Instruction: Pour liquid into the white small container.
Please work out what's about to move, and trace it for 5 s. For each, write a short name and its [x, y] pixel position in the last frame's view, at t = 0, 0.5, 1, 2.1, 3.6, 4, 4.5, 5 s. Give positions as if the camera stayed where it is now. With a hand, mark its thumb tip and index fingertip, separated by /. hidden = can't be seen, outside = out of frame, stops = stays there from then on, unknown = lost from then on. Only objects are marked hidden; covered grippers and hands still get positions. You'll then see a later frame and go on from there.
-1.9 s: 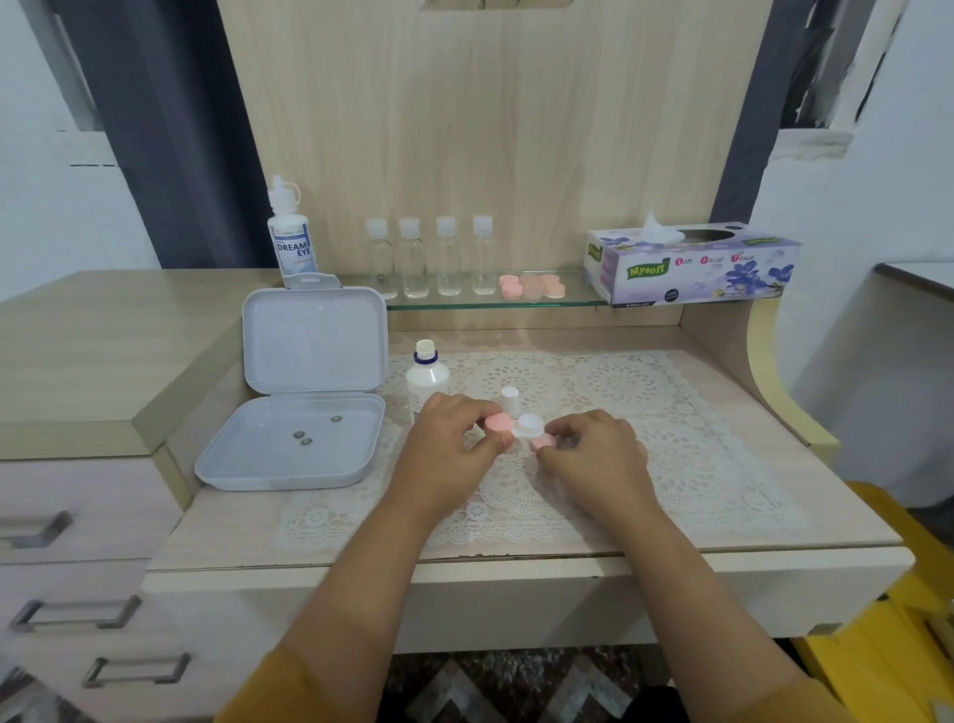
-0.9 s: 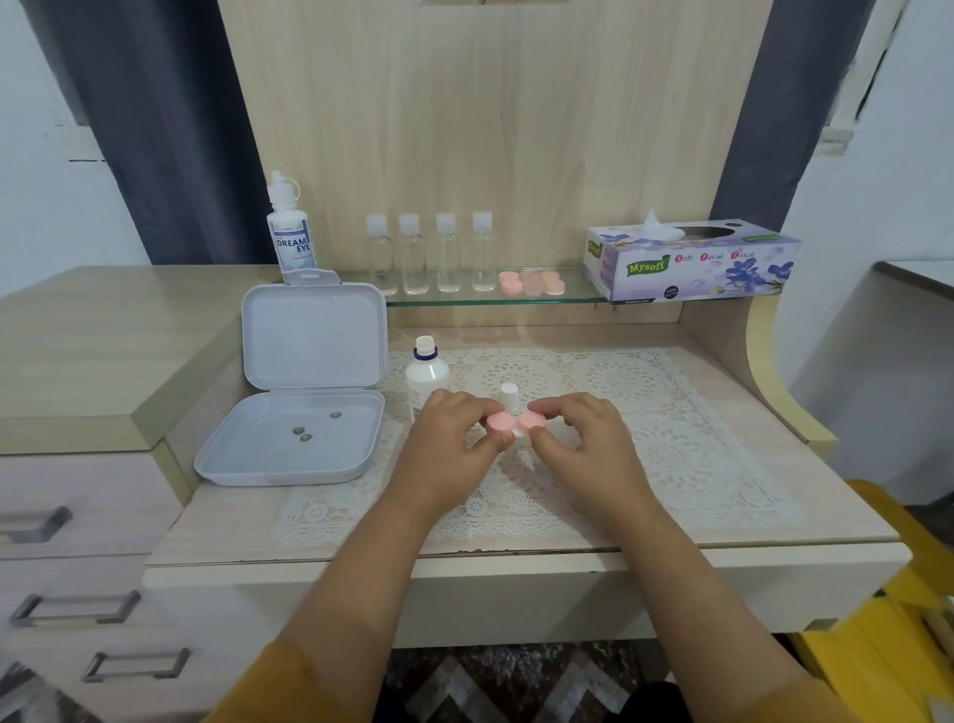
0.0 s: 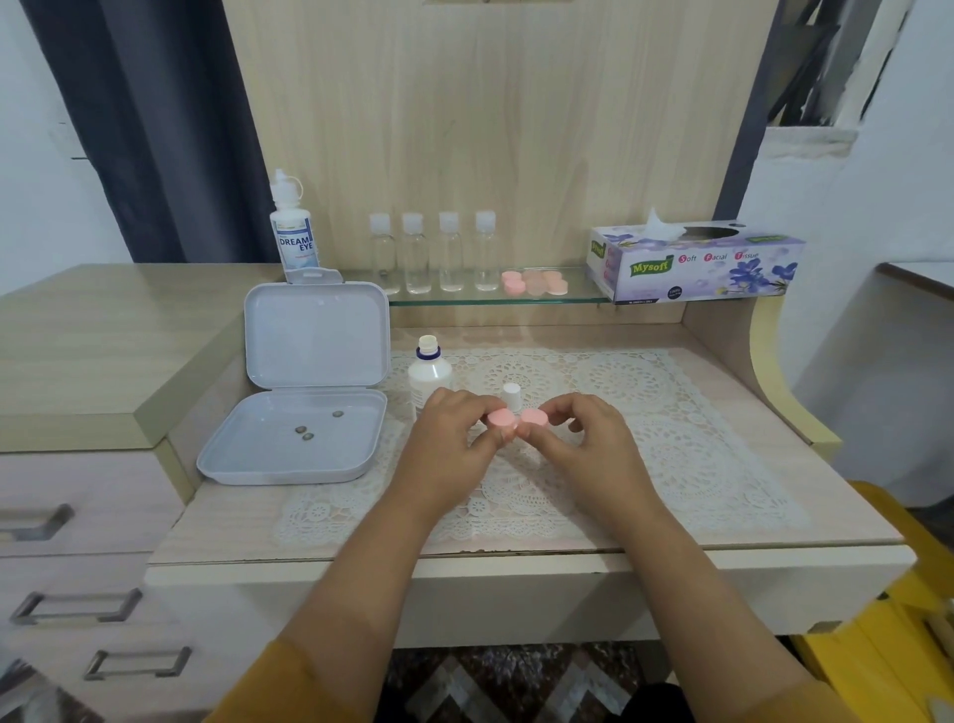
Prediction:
right hand: [517, 423]/[533, 413] [528, 422]/[516, 408] [529, 418]/[523, 396] [522, 425]/[517, 408] [539, 411]/[540, 407] [531, 423]/[520, 406] [523, 425]/[517, 418] [520, 427]/[522, 411]

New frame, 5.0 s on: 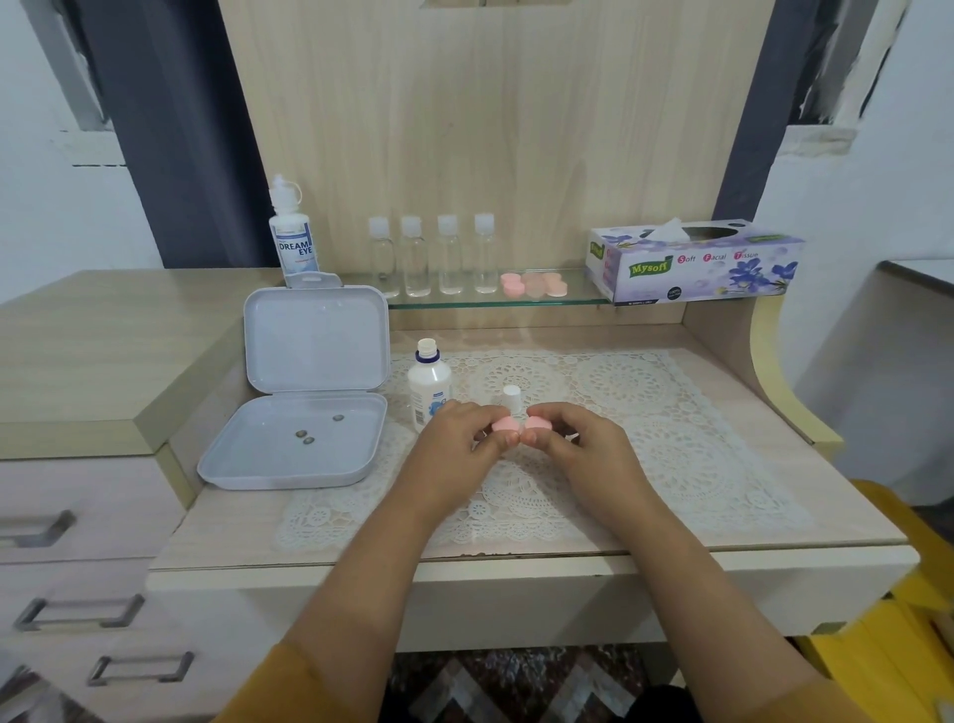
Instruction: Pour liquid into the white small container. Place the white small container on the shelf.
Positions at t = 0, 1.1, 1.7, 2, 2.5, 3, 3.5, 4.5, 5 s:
small white contact lens case with pink top: [522, 426] [519, 428] [516, 424] [516, 419] [559, 347] [581, 280] [569, 280] stops
pink round lens case lid: [537, 423] [534, 425] [531, 421] [532, 419] [571, 349] [586, 282] [571, 283] hidden hidden
left hand: [516, 426]/[515, 404] [517, 433]/[518, 415] [511, 426]/[509, 396] [515, 423]/[513, 397] [496, 408]/[494, 378] [496, 411]/[499, 383] stops
right hand: [520, 429]/[521, 413] [529, 427]/[517, 413] [527, 428]/[525, 401] [526, 429]/[522, 414] [570, 358]/[573, 347] [589, 293]/[592, 313] [575, 292]/[585, 289] [570, 310]/[559, 276] [577, 313]/[571, 275]

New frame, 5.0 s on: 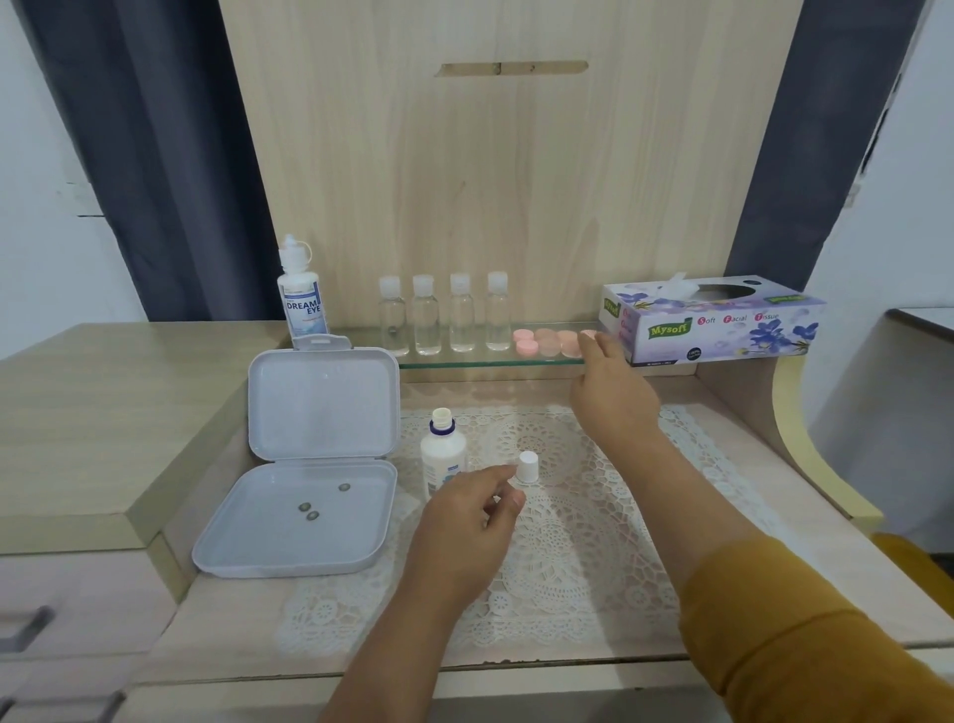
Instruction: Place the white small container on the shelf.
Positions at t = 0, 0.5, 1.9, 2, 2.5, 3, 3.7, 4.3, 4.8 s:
white solution bottle with blue neck ring: [443, 453] [443, 453] [474, 455] [475, 456] [475, 457] [488, 459] [483, 458] [476, 455] [470, 452]
small white bottle cap: [528, 465] [528, 465] [496, 395] [494, 398] [488, 403] [509, 406] [495, 408] [474, 402] [468, 398]
left hand: [517, 485]/[521, 455] [486, 471]/[496, 479] [492, 478]/[476, 445] [495, 478]/[478, 444] [498, 480]/[481, 443] [506, 484]/[494, 459] [504, 481]/[486, 440] [505, 478]/[482, 449] [502, 471]/[471, 445]
right hand: [595, 374]/[586, 334] [574, 423]/[558, 383] [502, 395]/[494, 371] [502, 398]/[488, 374] [495, 406]/[489, 387] [469, 404]/[481, 366] [496, 415]/[492, 375] [539, 427]/[529, 408] [577, 455]/[559, 454]

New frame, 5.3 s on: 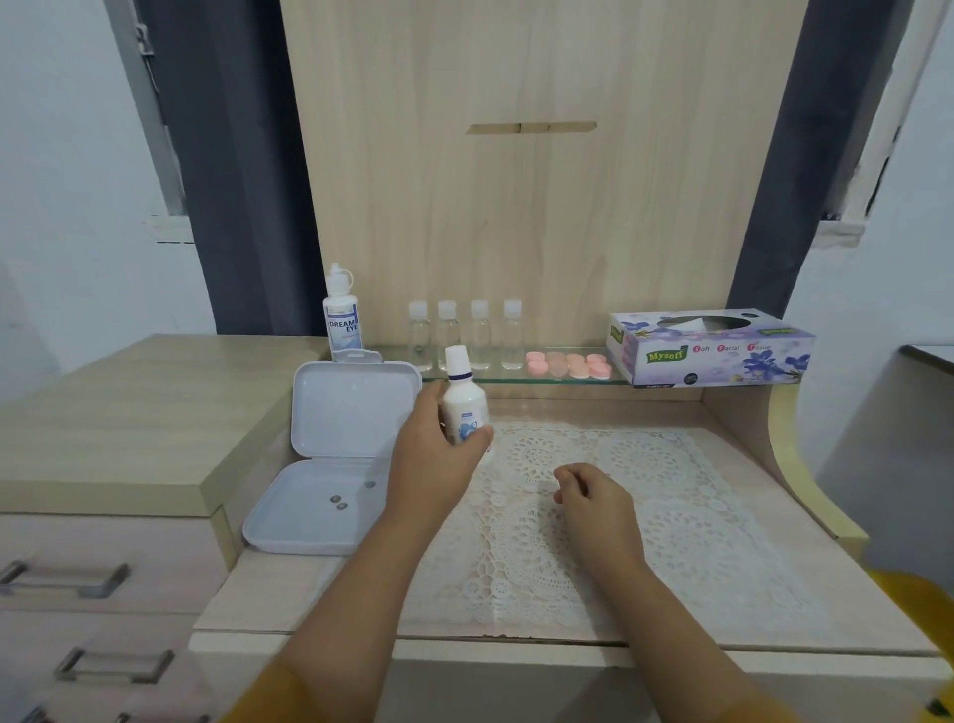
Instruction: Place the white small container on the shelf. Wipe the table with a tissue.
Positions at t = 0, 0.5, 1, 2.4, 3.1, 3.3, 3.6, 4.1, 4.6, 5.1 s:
white solution bottle with blue neck ring: [465, 410] [392, 311] [382, 319] [388, 333] stops
small white bottle cap: [458, 359] [370, 264] [367, 280] [380, 292] stops
left hand: [489, 426]/[462, 385] [402, 318]/[379, 286] [383, 327]/[366, 302] [381, 336]/[367, 326] [473, 465]/[482, 468] [477, 480]/[486, 491] [475, 484]/[483, 492] [476, 490]/[486, 499] stops
right hand: [568, 469]/[552, 470] [546, 438]/[529, 443] [536, 438]/[525, 435] [535, 442]/[525, 438] [578, 433]/[565, 432] [594, 446]/[582, 445] [593, 454]/[581, 455] [590, 452]/[579, 451] [620, 381]/[613, 392] [685, 319]/[705, 334]

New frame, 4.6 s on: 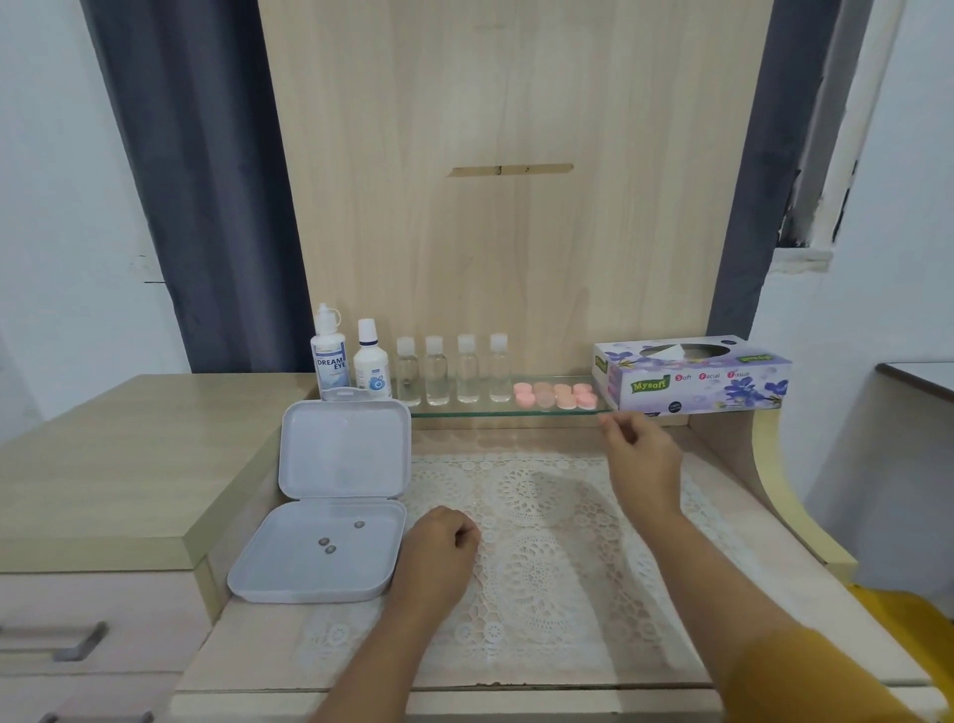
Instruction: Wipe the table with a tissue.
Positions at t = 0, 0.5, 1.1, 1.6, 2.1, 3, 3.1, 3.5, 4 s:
white tissue: [669, 353] [662, 347] [653, 339] [656, 305] [593, 406] [564, 476] [562, 483] [551, 509] [468, 528]
left hand: [467, 528]/[480, 537] [469, 526]/[479, 537] [470, 527]/[479, 537] [470, 527]/[480, 536] [470, 524]/[479, 533] [471, 527]/[479, 534] [470, 526]/[479, 535] [467, 509]/[473, 529] [446, 482]/[462, 494]
right hand: [606, 413]/[599, 424] [667, 348]/[687, 362] [689, 307]/[680, 306] [678, 266]/[676, 270] [586, 341]/[624, 316] [541, 548]/[521, 515] [571, 532]/[559, 530] [546, 521]/[582, 494] [483, 543]/[469, 519]

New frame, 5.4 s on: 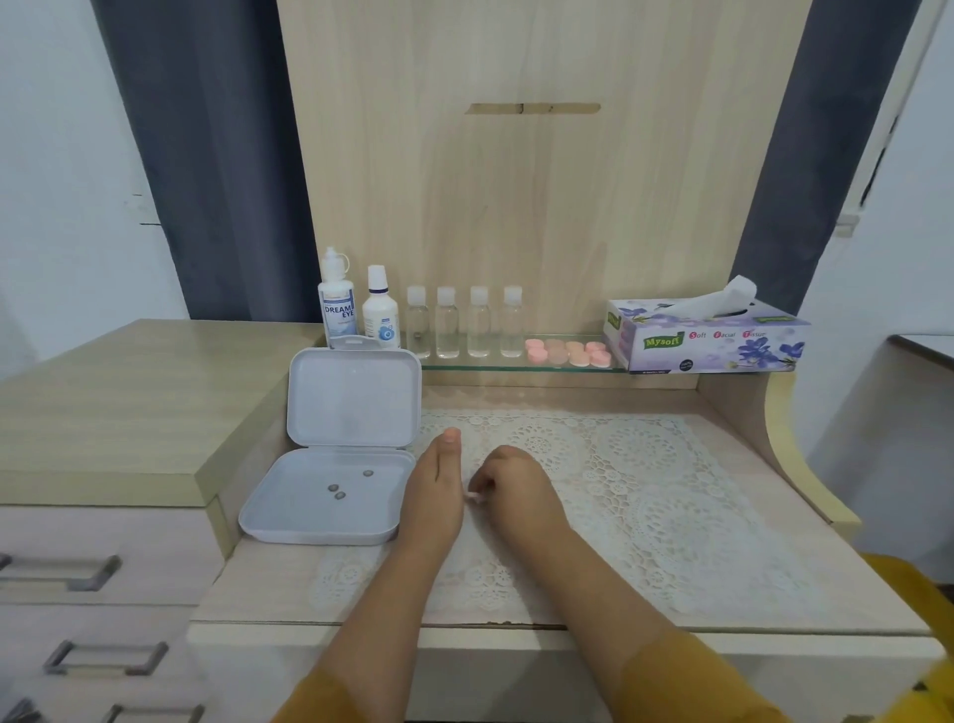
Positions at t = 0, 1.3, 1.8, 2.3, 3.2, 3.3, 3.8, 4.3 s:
white tissue: [473, 493] hidden [594, 463] [475, 474] [580, 485] [590, 470] [436, 507] outside
left hand: [448, 431]/[460, 424] [447, 432]/[453, 424] [448, 431]/[452, 423] [453, 432]/[462, 425] [485, 457]/[496, 444] [484, 459]/[495, 445] [413, 499]/[428, 491] [67, 696]/[82, 686]
right hand: [479, 491]/[470, 495] [510, 503]/[484, 495] [592, 493]/[594, 465] [484, 479]/[477, 495] [604, 475]/[598, 488] [569, 471]/[576, 471] [432, 500]/[420, 515] outside

